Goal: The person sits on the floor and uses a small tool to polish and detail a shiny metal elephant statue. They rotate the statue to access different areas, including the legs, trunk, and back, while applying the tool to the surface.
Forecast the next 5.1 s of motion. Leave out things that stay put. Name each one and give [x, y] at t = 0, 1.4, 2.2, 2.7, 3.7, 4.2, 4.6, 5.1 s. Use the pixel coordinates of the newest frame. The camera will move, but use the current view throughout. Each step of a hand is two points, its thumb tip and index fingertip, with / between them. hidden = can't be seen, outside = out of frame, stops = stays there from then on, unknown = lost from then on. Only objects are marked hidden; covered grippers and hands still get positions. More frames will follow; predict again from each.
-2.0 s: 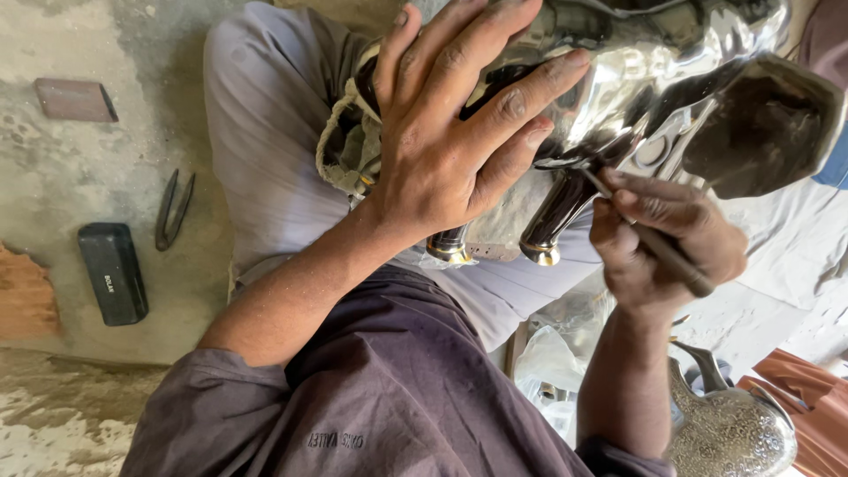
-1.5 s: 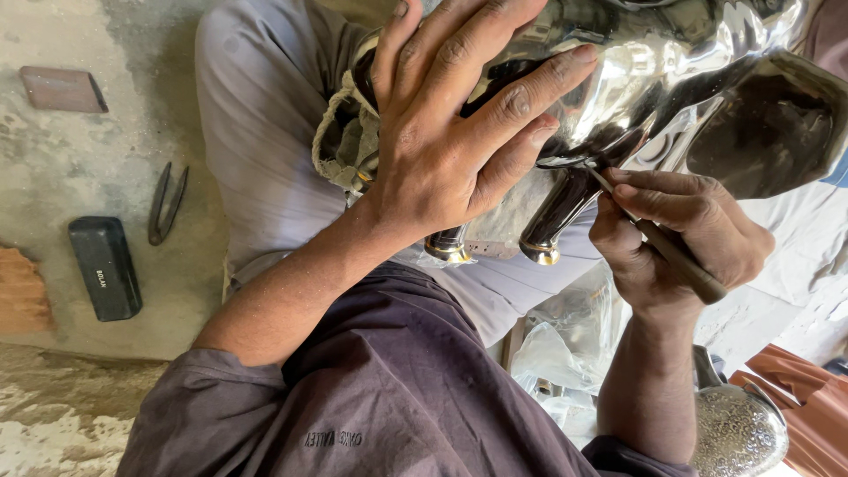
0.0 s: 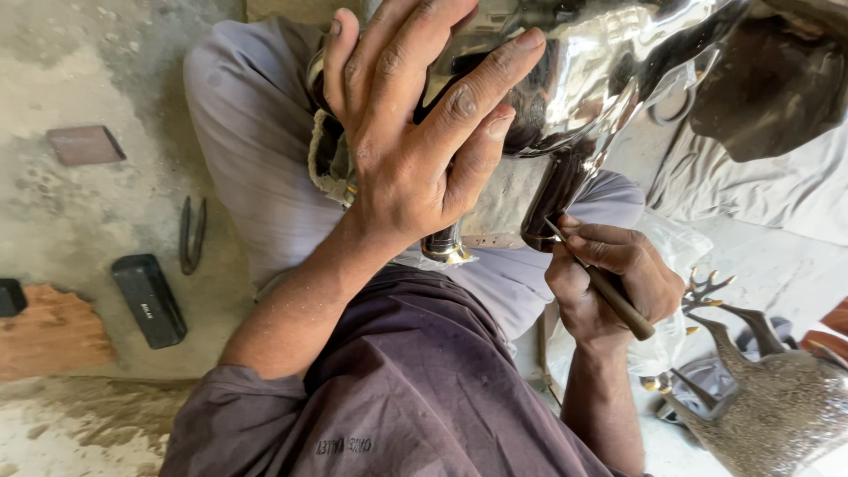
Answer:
shiny metal elephant statue: [596, 53] [532, 96] [535, 89] [569, 67] [566, 74] [561, 72] [570, 70] [593, 68]
pointed metal tool with wooden handle: [600, 282] [572, 300] [540, 303] [634, 181] [610, 215] [597, 235] [652, 249] [653, 213]
left hand: [506, 110]/[526, 48] [457, 133]/[448, 58] [463, 131]/[454, 57] [481, 129]/[468, 55] [472, 129]/[464, 60] [479, 131]/[466, 59] [497, 125]/[489, 56] [520, 123]/[511, 54]
right hand: [563, 234]/[580, 247] [560, 257]/[566, 267] [530, 260]/[535, 273] [602, 174]/[610, 171] [570, 208]/[588, 206] [559, 228]/[573, 229] [610, 214]/[623, 214] [599, 193]/[619, 170]

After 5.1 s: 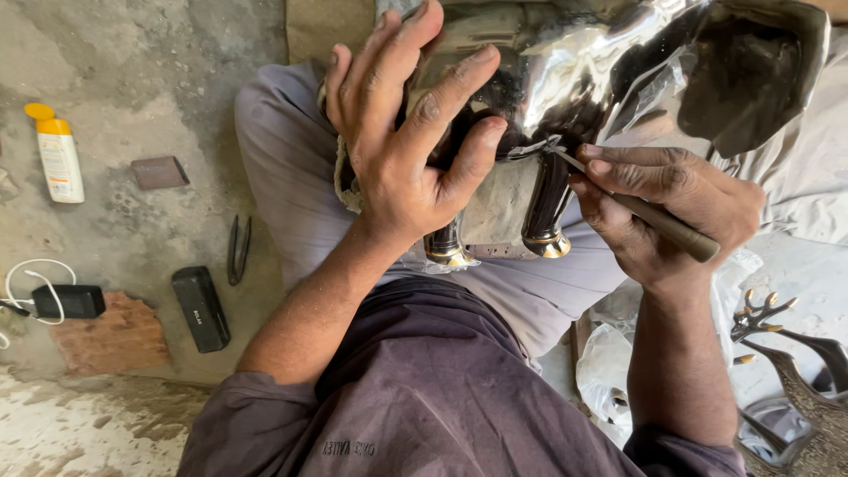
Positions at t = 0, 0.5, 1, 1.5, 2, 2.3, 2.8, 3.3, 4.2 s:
shiny metal elephant statue: [576, 73] [578, 68] [577, 71] [573, 78] [567, 81] [560, 89] [555, 89] [540, 82] [558, 195]
pointed metal tool with wooden handle: [636, 205] [640, 207] [647, 224] [633, 240] [621, 266] [611, 277] [589, 290] [615, 256] [711, 164]
left hand: [497, 124]/[484, 63] [502, 124]/[490, 64] [505, 121]/[490, 62] [505, 127]/[491, 63] [502, 130]/[490, 68] [500, 129]/[487, 71] [483, 133]/[469, 72] outside [387, 340]/[301, 250]
right hand: [579, 187]/[602, 166] [583, 177]/[615, 167] [594, 186]/[619, 183] [587, 205]/[610, 208] [580, 232]/[596, 240] [574, 243]/[587, 253] [572, 259]/[580, 264] [621, 217]/[606, 195] [686, 113]/[668, 92]

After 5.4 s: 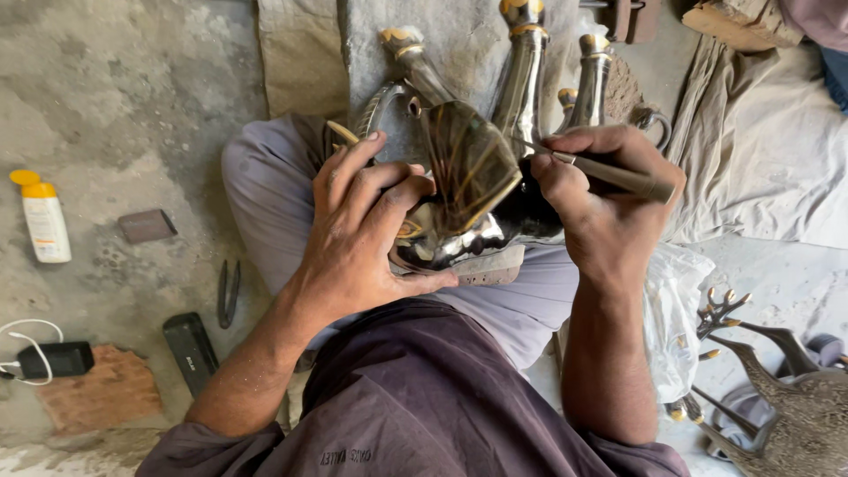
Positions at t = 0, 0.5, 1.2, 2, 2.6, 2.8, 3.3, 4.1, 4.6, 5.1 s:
shiny metal elephant statue: [490, 186] [490, 173] [489, 176] [495, 157] [500, 170] [496, 173] stops
pointed metal tool with wooden handle: [596, 168] [595, 141] [588, 129] [585, 146] [586, 208] [587, 206] [580, 219] [562, 255] [555, 277] [502, 311]
left hand: [454, 288]/[426, 181] [444, 296]/[426, 184] [437, 281]/[418, 178] [453, 260]/[425, 181] [451, 282]/[426, 192] [451, 282]/[425, 191] [451, 279]/[424, 191] [445, 276]/[419, 186] [444, 279]/[420, 189] [438, 278]/[416, 181]
right hand: [549, 154]/[560, 152] [551, 133]/[553, 126] [543, 124]/[545, 118] [545, 130]/[547, 139] [543, 173]/[552, 180] [538, 171]/[550, 185] [524, 185]/[543, 205] [516, 215]/[531, 220] [509, 239]/[524, 253] [483, 269]/[500, 277]

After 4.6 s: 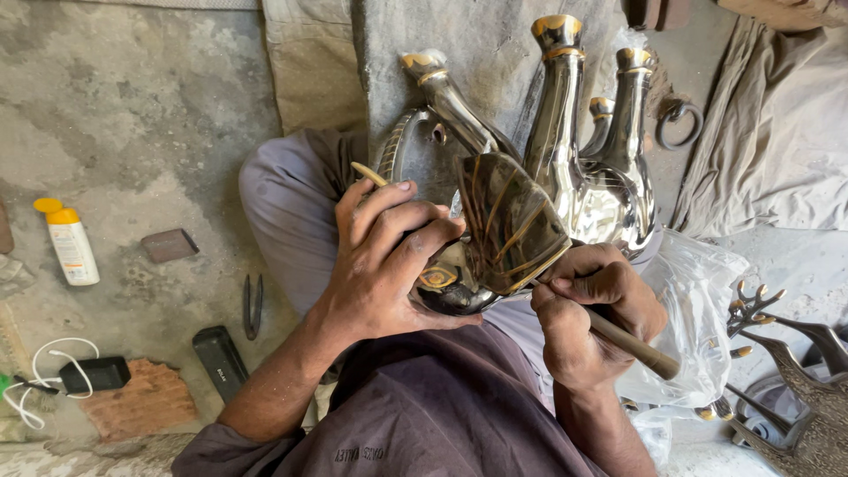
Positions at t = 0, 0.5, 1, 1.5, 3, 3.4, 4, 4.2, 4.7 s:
pointed metal tool with wooden handle: [604, 327] [546, 357] [543, 352] [527, 365] [646, 189] [643, 208] [641, 265] [635, 258] [641, 286]
right hand: [553, 285]/[568, 299] [524, 313]/[542, 320] [526, 305]/[544, 316] [506, 326]/[522, 332] [591, 172]/[607, 175] [586, 195]/[601, 206] [578, 231]/[593, 243] [579, 219]/[591, 239] [567, 243]/[597, 263]

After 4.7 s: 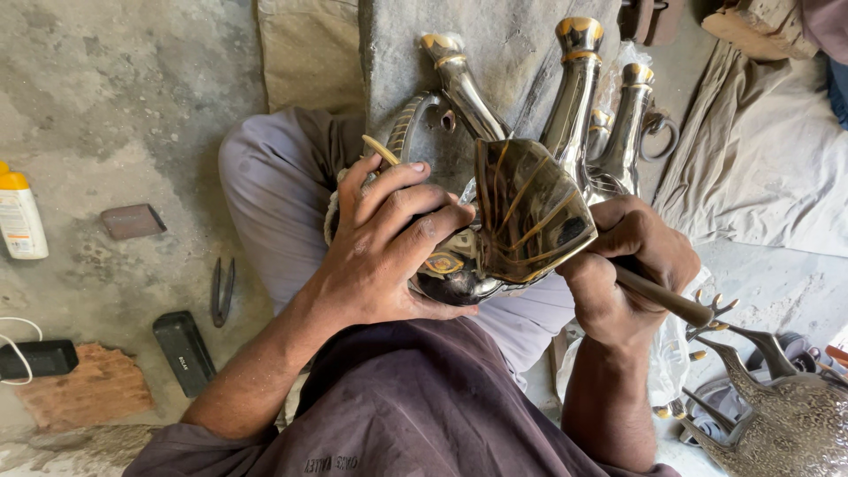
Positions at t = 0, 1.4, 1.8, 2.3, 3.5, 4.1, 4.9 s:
shiny metal elephant statue: [546, 205] [542, 206] [545, 202] [547, 205] [614, 184] [623, 212] [622, 209]
pointed metal tool with wooden handle: [636, 284] [552, 350] [547, 349] [681, 243] [694, 304] outside outside
left hand: [474, 314]/[463, 216] [473, 314]/[463, 215] [477, 314]/[467, 213] [443, 248]/[448, 212] [602, 98]/[627, 10] [572, 1]/outside [577, 13]/outside
right hand: [567, 239]/[594, 260] [534, 303]/[543, 319] [527, 301]/[542, 318] [726, 235]/[680, 175] [683, 266]/[649, 240] [784, 151]/[805, 140] [778, 137]/[834, 137]

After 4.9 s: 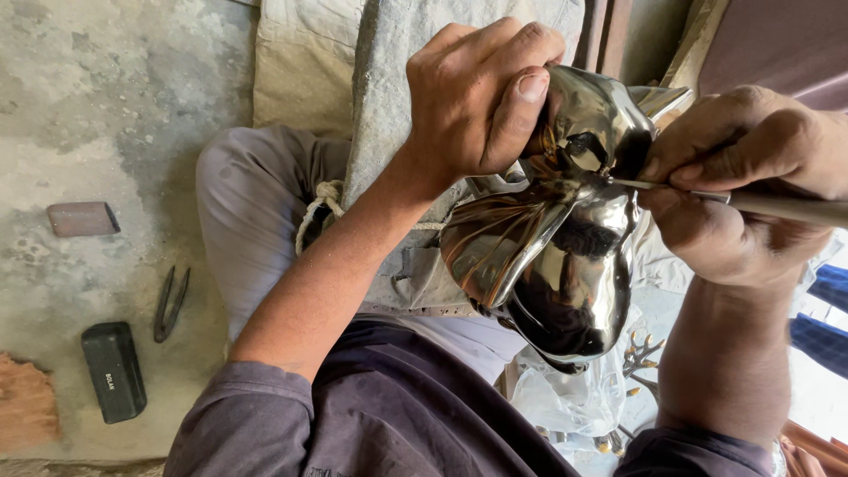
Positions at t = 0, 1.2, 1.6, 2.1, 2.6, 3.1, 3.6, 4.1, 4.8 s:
shiny metal elephant statue: [563, 219] [563, 233] [560, 233] [557, 231] [565, 232] [576, 254] [526, 209] [540, 209] [533, 212]
pointed metal tool with wooden handle: [742, 200] [688, 283] [683, 290] [661, 311] [710, 347] [737, 352] [704, 226] hidden hidden
left hand: [533, 70]/[549, 58] [540, 69]/[555, 61] [532, 71]/[558, 56] [533, 71]/[556, 57] [530, 134]/[542, 87] [497, 193]/[445, 144] [424, 208]/[367, 153] [446, 206]/[395, 135] [444, 213]/[407, 157]
right hand: [666, 172]/[698, 174] [641, 242]/[665, 237] [641, 247]/[662, 249] [625, 249]/[639, 268] [702, 304]/[712, 309] [707, 306]/[710, 303] [668, 186]/[666, 176] [571, 171]/[567, 166] [556, 196]/[561, 189]

